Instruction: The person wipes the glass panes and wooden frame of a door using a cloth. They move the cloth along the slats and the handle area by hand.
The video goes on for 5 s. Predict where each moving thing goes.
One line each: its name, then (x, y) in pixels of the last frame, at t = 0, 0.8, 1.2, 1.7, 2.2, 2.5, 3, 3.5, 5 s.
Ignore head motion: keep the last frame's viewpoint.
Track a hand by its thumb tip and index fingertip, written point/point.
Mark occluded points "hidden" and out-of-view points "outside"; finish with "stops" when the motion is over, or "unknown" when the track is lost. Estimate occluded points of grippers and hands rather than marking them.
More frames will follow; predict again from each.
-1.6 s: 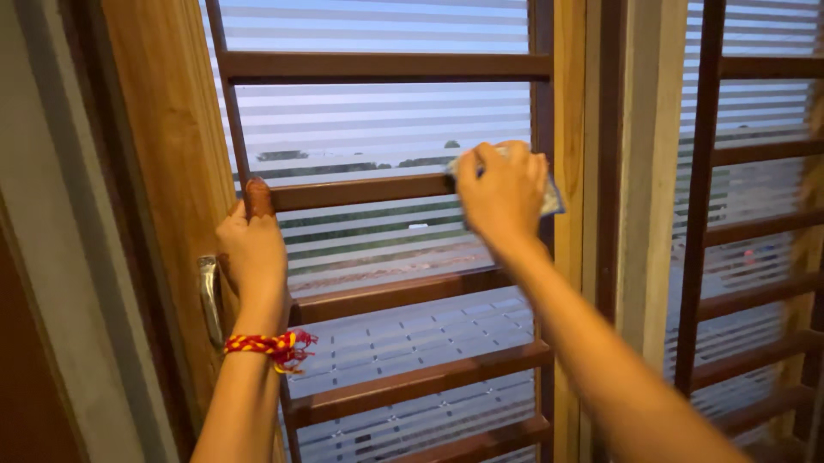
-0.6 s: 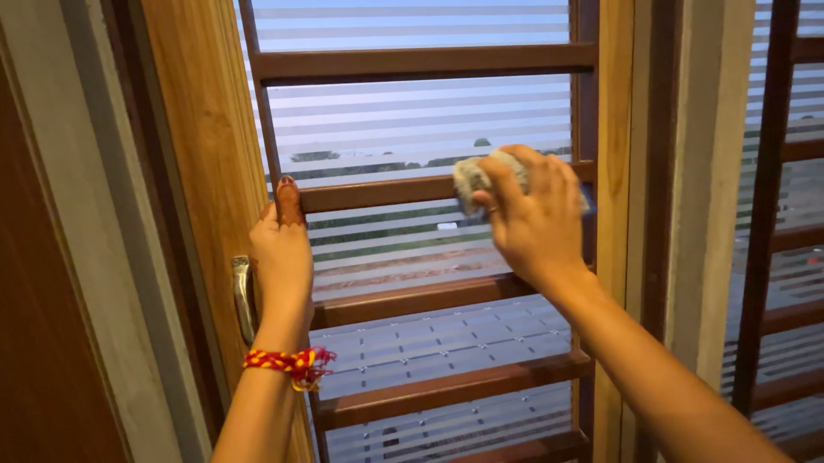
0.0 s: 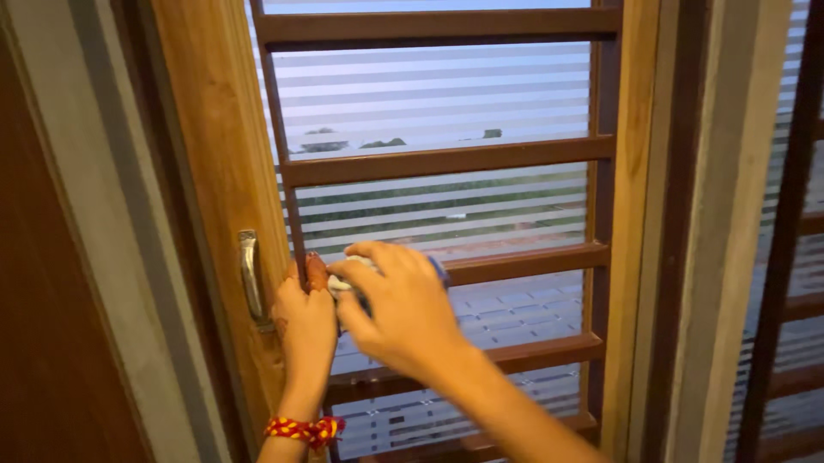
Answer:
grey cloth with blue trim: (367, 273) (495, 266) (353, 276) (512, 273) (413, 265) (411, 269) (529, 252) (367, 273) (524, 280)
left hand: (314, 256)/(323, 272) (293, 270)/(292, 278) (295, 273)/(299, 279) (302, 267)/(302, 278) (302, 266)/(305, 278) (301, 266)/(306, 281) (302, 265)/(304, 279) (300, 261)/(302, 274) (297, 268)/(299, 277)
right hand: (345, 291)/(338, 270) (493, 234)/(496, 227) (319, 297)/(316, 269) (500, 229)/(507, 244) (355, 257)/(368, 272) (406, 246)/(419, 264) (525, 220)/(527, 238) (334, 299)/(343, 266) (501, 251)/(511, 262)

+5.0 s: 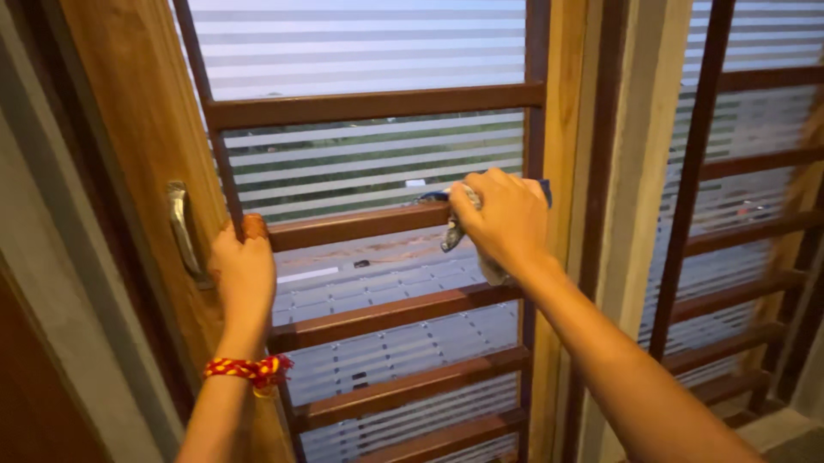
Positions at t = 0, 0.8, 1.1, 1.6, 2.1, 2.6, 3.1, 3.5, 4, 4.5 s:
grey cloth with blue trim: (476, 216) (445, 217) (356, 311) (468, 294) (372, 308) (474, 296) (347, 323) (407, 323) (459, 317) (359, 310)
left hand: (251, 214)/(255, 225) (274, 290)/(292, 309) (282, 290)/(289, 303) (278, 295)/(293, 308) (274, 297)/(290, 311) (270, 302)/(286, 315) (268, 306)/(278, 317) (265, 310)/(278, 322) (284, 302)/(295, 309) (291, 296)/(299, 310)
right hand: (455, 189)/(465, 201) (440, 206)/(449, 196) (313, 329)/(316, 309) (455, 271)/(462, 275) (354, 321)/(360, 302) (453, 283)/(461, 288) (300, 339)/(314, 319) (392, 297)/(399, 313) (420, 287)/(441, 293) (323, 303)/(340, 318)

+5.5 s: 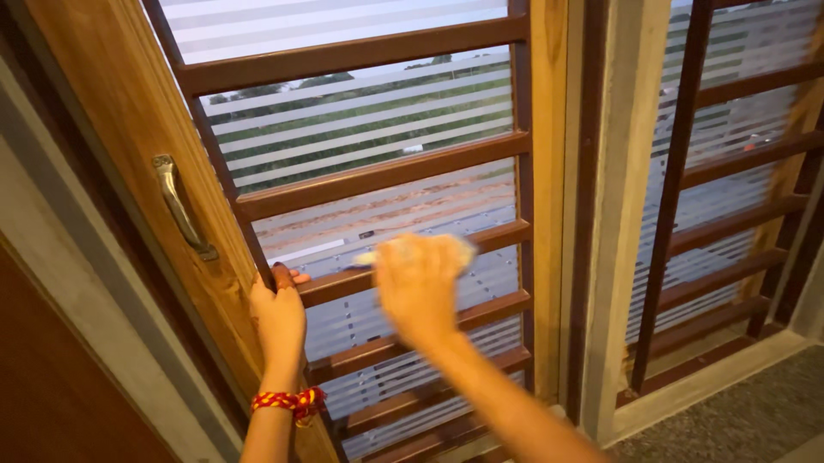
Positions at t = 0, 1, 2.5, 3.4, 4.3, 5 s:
grey cloth with blue trim: (422, 255) (402, 263) (366, 227) (370, 157) (330, 171) (418, 172)
left hand: (280, 267)/(291, 272) (280, 264)/(290, 275) (344, 192)/(291, 181) (366, 167)/(355, 137) (342, 166)/(332, 151) (493, 127)/(478, 135)
right hand: (378, 262)/(385, 247) (354, 278)/(362, 257) (497, 117)/(517, 81) (543, 73)/(531, 89) (535, 80)/(526, 85) (530, 81)/(520, 86)

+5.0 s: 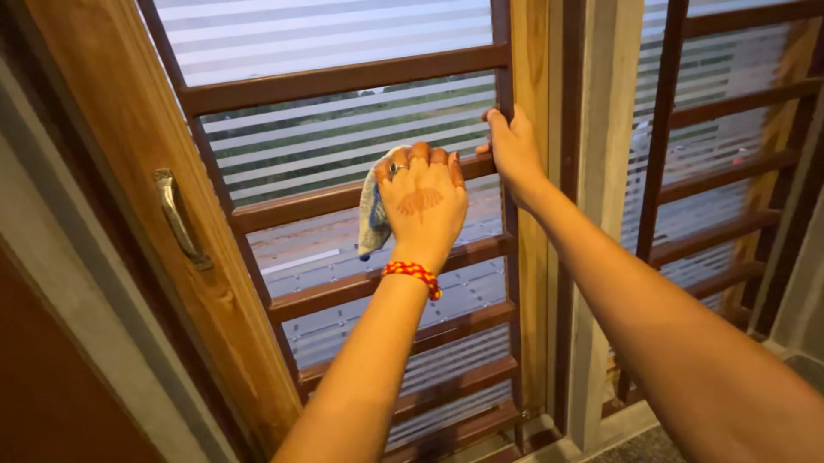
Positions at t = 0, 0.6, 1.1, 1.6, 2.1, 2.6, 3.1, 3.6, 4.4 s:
grey cloth with blue trim: (384, 195) (339, 180) (421, 171) (367, 170) (348, 176) (353, 181) (326, 184) (327, 201) (204, 211)
left hand: (451, 156)/(440, 162) (322, 168)/(315, 185) (426, 167)/(414, 152) (361, 167)/(345, 168) (344, 178)/(328, 185) (345, 181)/(333, 192) (325, 181)/(315, 189) (350, 194)/(328, 188) (215, 210)/(209, 213)
right hand: (493, 113)/(486, 117) (497, 112)/(489, 119) (492, 119)/(485, 114) (488, 117)/(480, 115) (485, 120)/(477, 118) (491, 126)/(483, 119) (475, 136)/(468, 129) (385, 148)/(381, 141) (377, 157)/(384, 146)

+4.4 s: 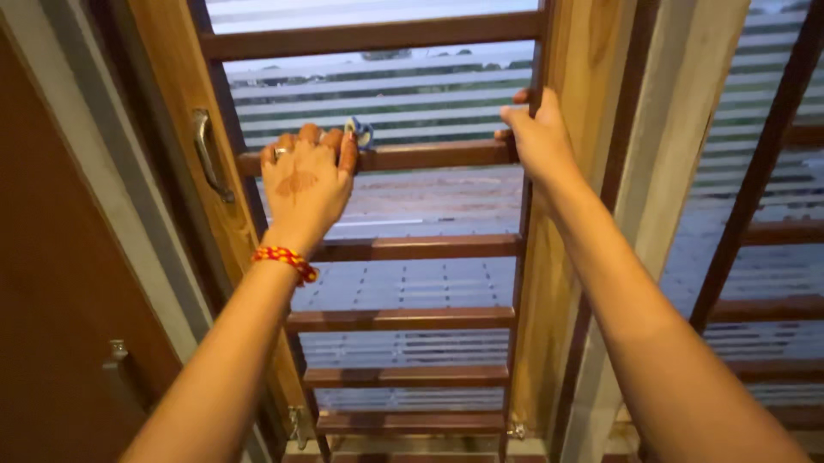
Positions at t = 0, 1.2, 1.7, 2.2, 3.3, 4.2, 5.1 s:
grey cloth with blue trim: (341, 139) (326, 136) (390, 207) (472, 271) (428, 254) (439, 249) (346, 263)
left hand: (351, 139)/(343, 142) (337, 137)/(329, 132) (468, 215)/(451, 199) (520, 260)/(509, 269) (474, 225)/(466, 224) (482, 222)/(476, 220) (359, 229)/(357, 226)
right hand: (506, 109)/(515, 98) (517, 106)/(527, 92) (520, 111)/(531, 96) (519, 112)/(528, 97) (523, 114)/(534, 99) stops

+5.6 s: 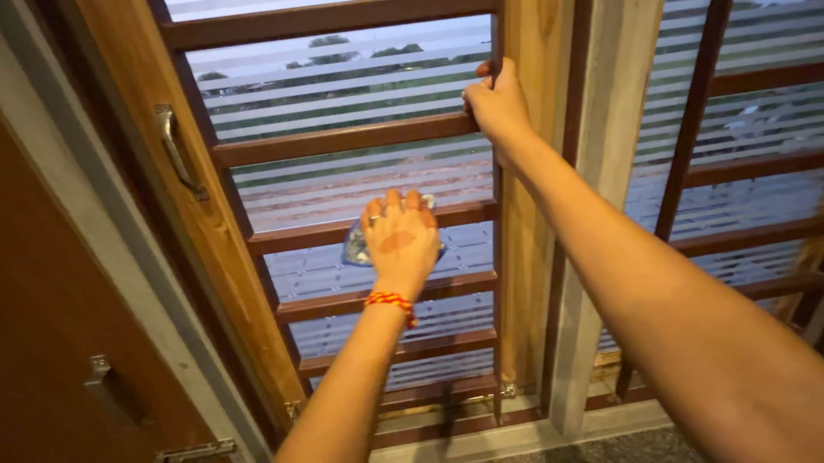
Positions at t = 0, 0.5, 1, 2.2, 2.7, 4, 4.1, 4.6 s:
grey cloth with blue trim: (386, 239) (402, 239) (378, 294) (365, 302) (468, 280) (427, 185) (419, 160) (437, 120)
left hand: (422, 203)/(415, 198) (411, 199)/(410, 195) (389, 276)/(384, 286) (369, 288)/(361, 291) (455, 243)/(450, 215) (389, 121)/(370, 111) (371, 100)/(352, 72) (455, 96)/(447, 78)

